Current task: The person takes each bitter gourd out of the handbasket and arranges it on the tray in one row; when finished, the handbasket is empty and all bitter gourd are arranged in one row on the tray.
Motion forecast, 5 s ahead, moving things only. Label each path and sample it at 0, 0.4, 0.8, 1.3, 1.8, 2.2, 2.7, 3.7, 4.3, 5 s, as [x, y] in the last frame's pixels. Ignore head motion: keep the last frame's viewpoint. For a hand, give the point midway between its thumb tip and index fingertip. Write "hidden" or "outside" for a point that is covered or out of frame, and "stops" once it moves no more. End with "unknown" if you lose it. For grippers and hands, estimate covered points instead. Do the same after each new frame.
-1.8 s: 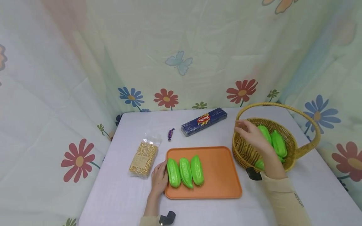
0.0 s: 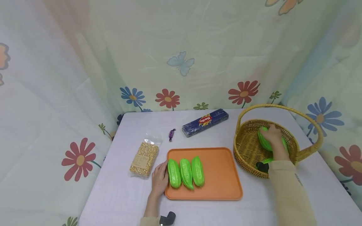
green bitter gourd: [265, 139] [260, 138] [258, 138] [255, 133] [252, 128] [248, 127] [242, 137] [212, 168] [207, 172] [207, 171]

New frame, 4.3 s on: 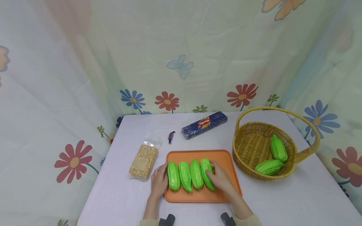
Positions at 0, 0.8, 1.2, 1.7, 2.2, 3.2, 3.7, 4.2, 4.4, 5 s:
green bitter gourd: [270, 167] [270, 167] [270, 167] [270, 167] [270, 167] [265, 167] [255, 162] stops
right hand: [216, 165] [221, 160] [230, 152] [257, 144] [275, 144] [281, 152] [266, 148] [265, 146] [271, 148] [270, 152]

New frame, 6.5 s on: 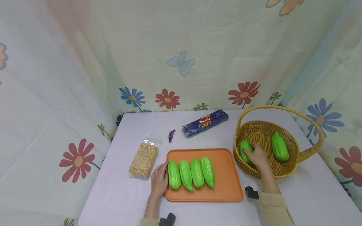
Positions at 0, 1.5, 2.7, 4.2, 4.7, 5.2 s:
green bitter gourd: [245, 151] [229, 152] [218, 170] stops
right hand: [255, 146] [238, 147] [227, 165] [236, 156] [253, 142] [278, 129]

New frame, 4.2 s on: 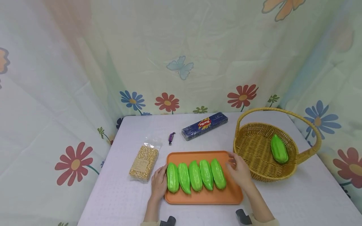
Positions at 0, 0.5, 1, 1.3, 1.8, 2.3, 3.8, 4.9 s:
green bitter gourd: [279, 149] [279, 149] [279, 149] [279, 149] [279, 149] [278, 149] [262, 137] hidden
right hand: [235, 158] [252, 143] [276, 131] [288, 128] [291, 132] [284, 136] [272, 130] unknown

